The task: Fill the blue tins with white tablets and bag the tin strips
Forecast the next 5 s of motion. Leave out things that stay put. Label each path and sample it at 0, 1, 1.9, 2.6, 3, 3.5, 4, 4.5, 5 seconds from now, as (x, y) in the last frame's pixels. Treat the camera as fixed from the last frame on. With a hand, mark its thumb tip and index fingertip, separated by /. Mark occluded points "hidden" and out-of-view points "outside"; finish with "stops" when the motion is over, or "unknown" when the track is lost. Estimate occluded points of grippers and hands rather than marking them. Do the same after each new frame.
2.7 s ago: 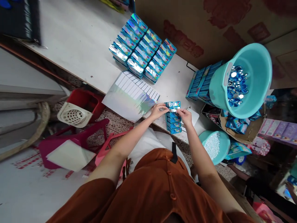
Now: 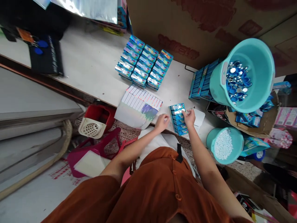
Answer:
holographic sticker sheet: (138, 108) (139, 125) (136, 133) (129, 137) (140, 117) (146, 101) (143, 106) stops
small holographic sticker: hidden hidden hidden (163, 131) (172, 132) (179, 128) (177, 122) (177, 120) (177, 118)
left hand: (168, 117)/(167, 116) (133, 113)/(131, 111) (167, 128)/(162, 131) (168, 131)/(161, 132) (163, 109)/(158, 110) (159, 111)/(159, 104) (162, 115)/(161, 116) (172, 121)/(172, 118) (175, 119)/(173, 119)
right hand: (183, 111)/(187, 111) (155, 128)/(155, 126) (166, 135)/(168, 126) (167, 137)/(166, 132) (178, 136)/(176, 135) (186, 132)/(184, 130) (181, 122)/(180, 122) (181, 120)/(180, 120) (183, 117)/(182, 118)

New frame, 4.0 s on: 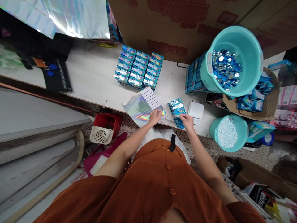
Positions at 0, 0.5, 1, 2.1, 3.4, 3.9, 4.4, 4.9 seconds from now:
holographic sticker sheet: (143, 107) (143, 107) (143, 107) (143, 107) (148, 116) (142, 124) (142, 121) (150, 78)
small holographic sticker: hidden hidden hidden hidden hidden hidden (165, 121) (188, 125)
left hand: (162, 111)/(161, 113) (171, 115)/(171, 113) (173, 113)/(172, 114) (174, 112)/(173, 113) (165, 108)/(164, 110) (163, 115)/(160, 116) (161, 107)/(159, 109) (167, 80)/(167, 69)
right hand: (179, 114)/(179, 115) (179, 113)/(178, 114) (181, 110)/(180, 111) (180, 110)/(186, 109) (168, 115)/(169, 107) (166, 119)/(165, 112) (169, 121)/(167, 120) (194, 127)/(192, 127)

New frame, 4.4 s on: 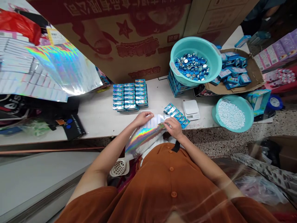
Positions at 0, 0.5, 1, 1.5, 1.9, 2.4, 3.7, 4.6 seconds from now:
holographic sticker sheet: (145, 134) (139, 98) (143, 99) (143, 99) (143, 99) (143, 99) (143, 99) (148, 115)
small holographic sticker: (161, 125) (185, 120) (179, 119) (177, 118) stops
left hand: (154, 115)/(154, 118) (151, 94)/(148, 86) (176, 121)/(176, 121) (175, 119)/(174, 119) (175, 119)/(175, 119) (174, 119)/(174, 119) (158, 114)/(159, 112) (154, 107)/(153, 111)
right hand: (164, 124)/(163, 124) (190, 121)/(189, 121) (183, 118)/(183, 118) (180, 114)/(180, 114) (180, 114)/(180, 114) (179, 114)/(180, 114) (179, 115)/(182, 112) (171, 114)/(169, 106)

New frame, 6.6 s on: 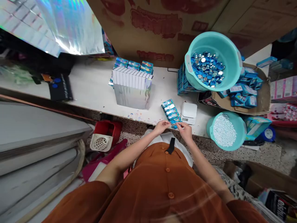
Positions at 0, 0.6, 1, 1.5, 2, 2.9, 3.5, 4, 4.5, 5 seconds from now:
holographic sticker sheet: (132, 88) (132, 88) (132, 88) (132, 88) (132, 88) (133, 89) (135, 102) (125, 123) (129, 126) (129, 124)
left hand: (172, 125)/(170, 124) (171, 123)/(170, 122) (171, 122)/(170, 122) (171, 122)/(170, 122) (171, 122)/(168, 122) (141, 86)/(138, 71) (146, 99)/(147, 97) (149, 107)/(149, 112) (156, 109)/(154, 115) (148, 107)/(148, 110)
right hand: (177, 124)/(175, 124) (177, 119)/(177, 116) (177, 119)/(178, 116) (178, 119)/(178, 117) (177, 119)/(181, 117) (179, 115)/(181, 113) (167, 109)/(169, 102) (157, 112)/(154, 104) (162, 117)/(158, 111) (160, 125)/(158, 125)

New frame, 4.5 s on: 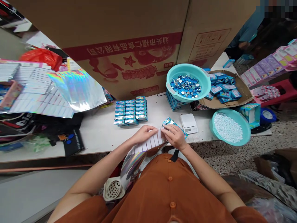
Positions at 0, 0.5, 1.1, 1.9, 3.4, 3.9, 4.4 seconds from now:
holographic sticker sheet: (142, 154) (140, 152) (92, 131) (101, 123) stops
small holographic sticker: hidden (161, 142) (168, 136) (176, 137) (183, 138) stops
left hand: (159, 130)/(159, 135) (152, 130)/(153, 133) (73, 115)/(72, 117) (171, 138)/(172, 138) (181, 140)/(180, 140) (181, 140)/(180, 140) (181, 140)/(177, 141)
right hand: (166, 134)/(161, 130) (166, 141)/(165, 142) (172, 135)/(173, 134) (181, 136)/(183, 136) (186, 135)/(185, 134) (186, 134)/(185, 134) (186, 135)/(188, 133)

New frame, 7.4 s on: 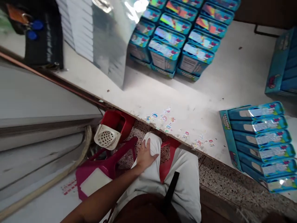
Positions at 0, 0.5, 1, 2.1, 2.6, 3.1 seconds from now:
tray of six blue tins: (260, 146) (260, 146) (260, 146) (260, 146) (236, 148) (220, 175)
left hand: (156, 154)/(149, 138) (153, 158)/(141, 148) (145, 162)/(140, 154) (215, 166)/(208, 147) (256, 144)/(240, 119) unknown

